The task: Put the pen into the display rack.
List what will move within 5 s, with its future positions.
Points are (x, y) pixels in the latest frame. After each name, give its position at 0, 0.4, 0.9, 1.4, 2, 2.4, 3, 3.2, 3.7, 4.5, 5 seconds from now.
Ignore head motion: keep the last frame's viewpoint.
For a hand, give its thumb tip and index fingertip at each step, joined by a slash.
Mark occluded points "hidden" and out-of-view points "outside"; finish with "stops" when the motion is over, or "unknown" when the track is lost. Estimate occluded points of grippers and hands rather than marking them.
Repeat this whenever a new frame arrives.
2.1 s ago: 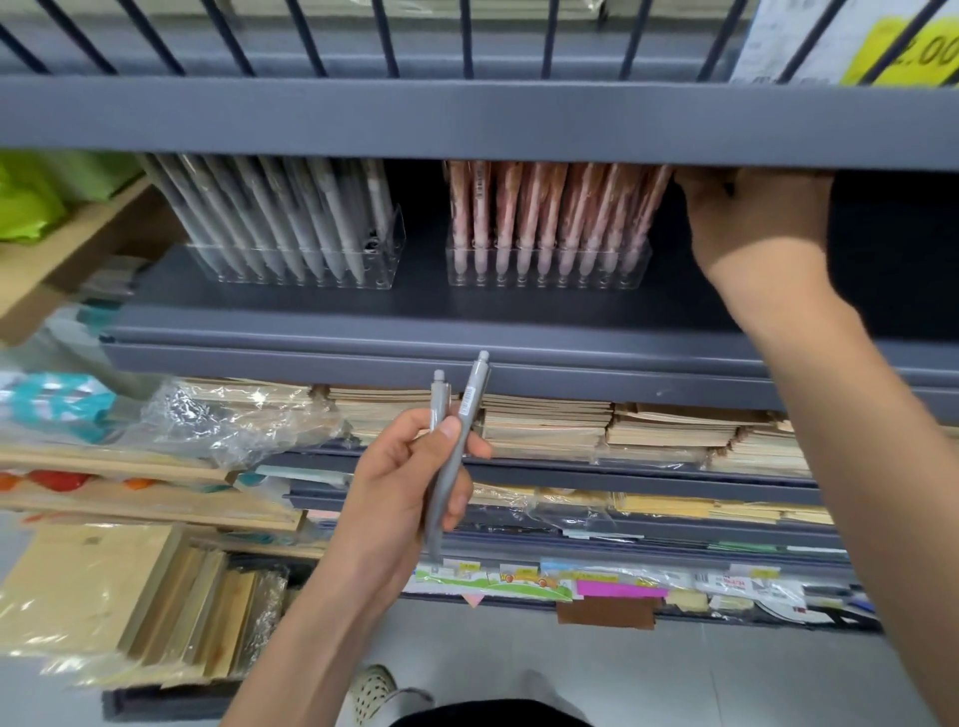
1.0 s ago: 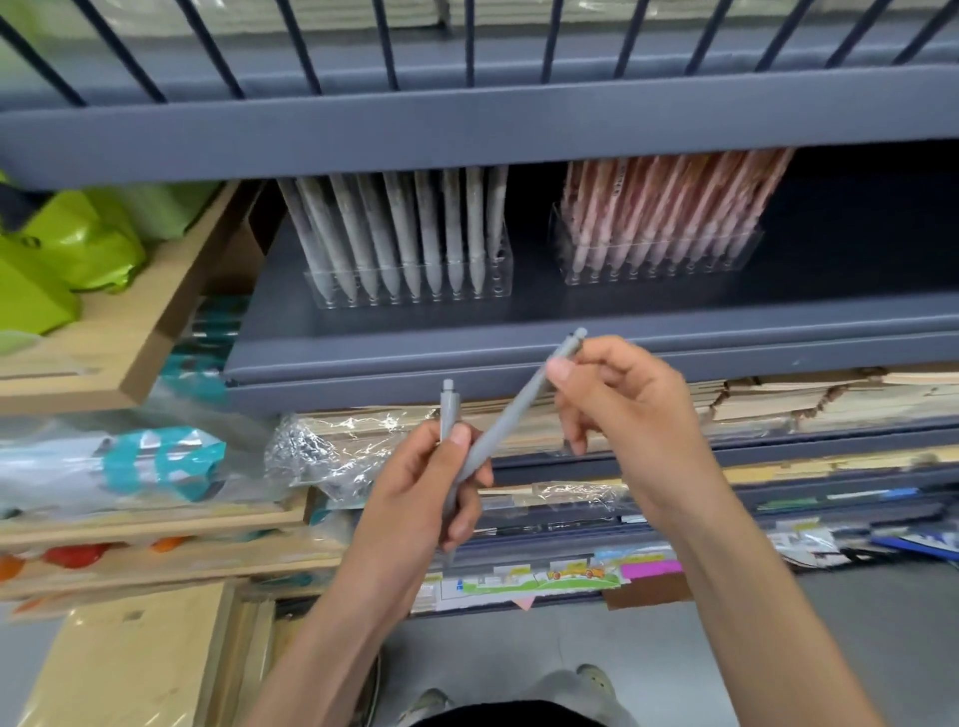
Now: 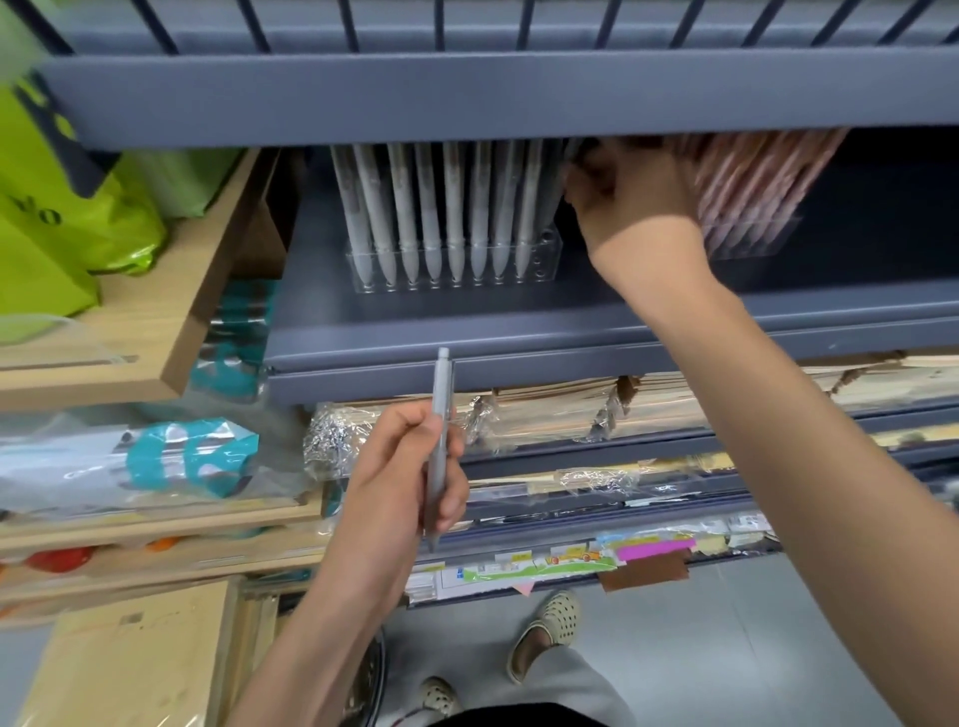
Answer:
gray retractable pen: (439, 442) (425, 437) (505, 392) (634, 232) (560, 195) stops
left hand: (432, 420)/(453, 441) (426, 431)/(443, 421) (480, 421)/(491, 402) (388, 330)/(396, 315) (368, 234)/(347, 229) (357, 232)/(347, 232) (356, 234)/(352, 235) (362, 237)/(352, 238) (351, 228)/(332, 233) (380, 224)/(373, 224) (383, 223)/(370, 224)
right hand: (573, 160)/(574, 159) (572, 175)/(571, 189) (532, 351)/(521, 350) (618, 243)/(615, 230) (556, 195)/(575, 167) (548, 217)/(566, 201) (546, 221)/(564, 220) stops

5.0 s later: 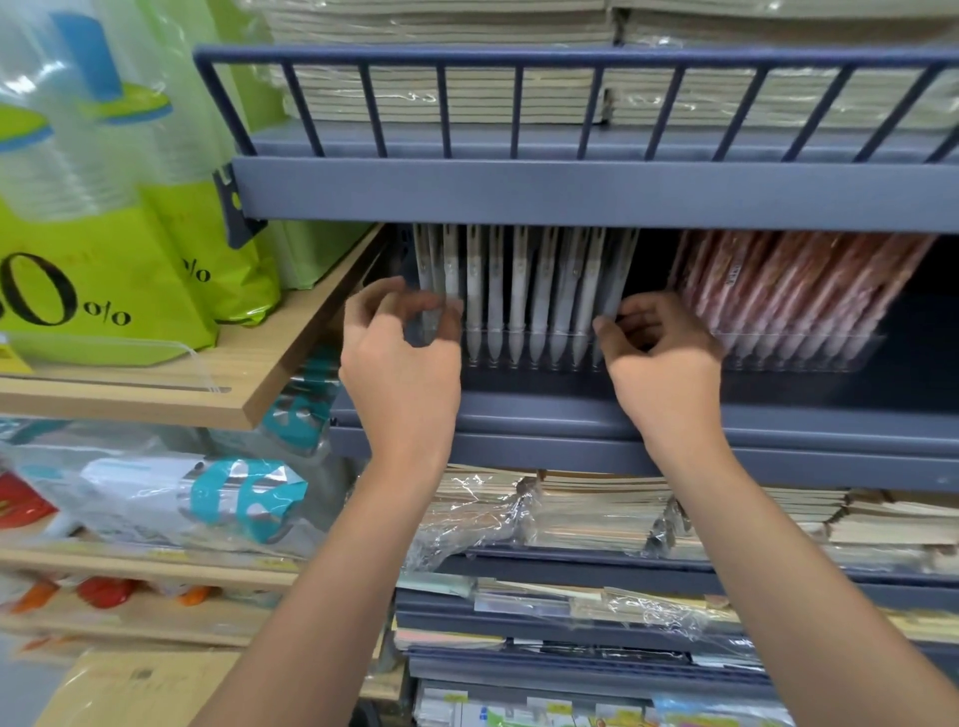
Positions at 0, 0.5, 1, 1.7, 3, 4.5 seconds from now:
left hand: (455, 301)/(443, 302) (522, 310)/(516, 315) (542, 291)/(536, 294) (548, 293)/(541, 301) (738, 316)/(729, 321) (723, 320)/(709, 309)
right hand: (605, 312)/(620, 310) (607, 316)/(617, 311) (607, 316)/(616, 313) (614, 323)/(612, 316) (878, 323)/(877, 306) (869, 322)/(876, 309)

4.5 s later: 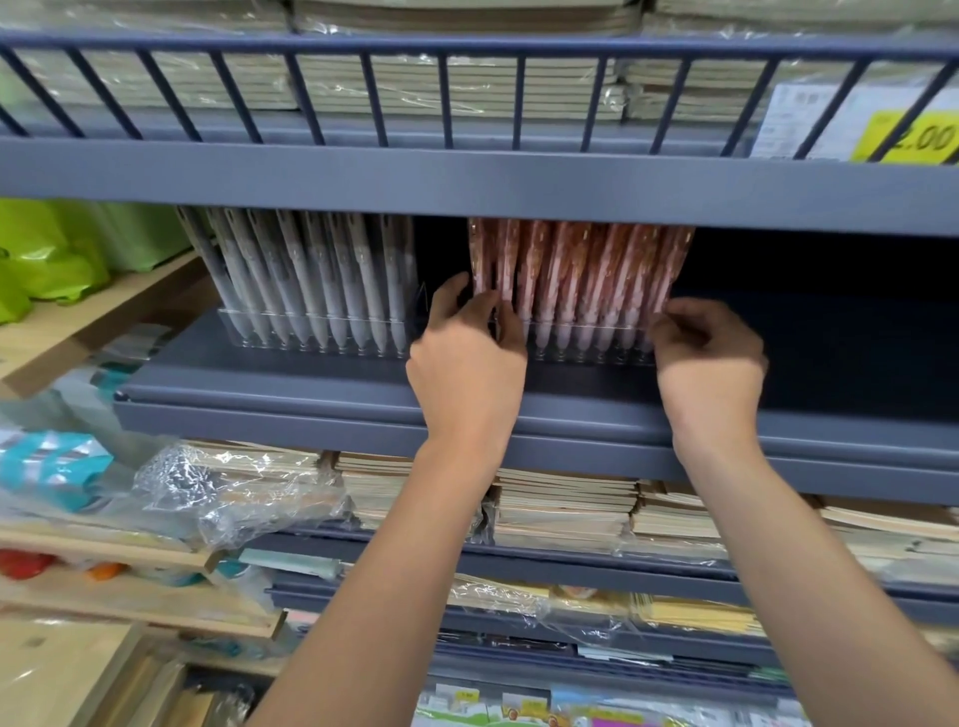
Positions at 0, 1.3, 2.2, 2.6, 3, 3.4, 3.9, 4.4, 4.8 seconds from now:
left hand: (498, 308)/(497, 298) (490, 308)/(491, 305) (499, 310)/(495, 312) (502, 305)/(493, 306) (558, 303)/(550, 307) (549, 305)/(549, 313) (542, 313)/(548, 333) (556, 308)/(552, 318) (611, 301)/(599, 305)

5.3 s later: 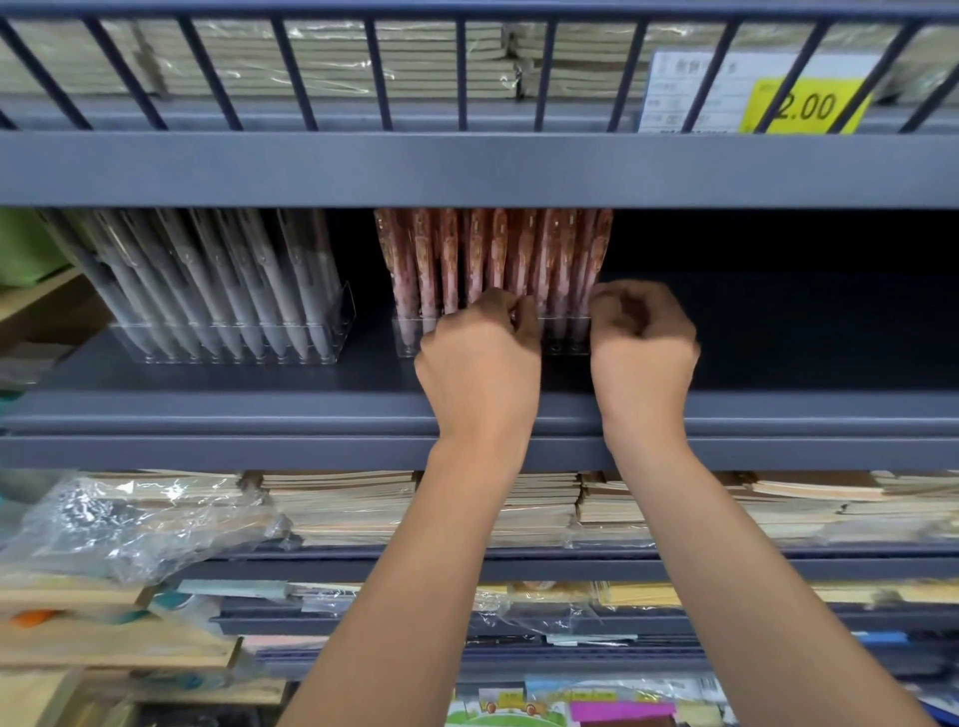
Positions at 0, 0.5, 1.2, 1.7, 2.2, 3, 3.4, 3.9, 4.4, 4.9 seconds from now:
left hand: (524, 291)/(513, 310) (518, 299)/(514, 325) (516, 307)/(517, 331) (565, 286)/(554, 314) (557, 284)/(552, 327) (542, 287)/(537, 303) (543, 286)/(537, 299) (566, 282)/(555, 318) (568, 285)/(558, 320) (563, 286)/(559, 325)

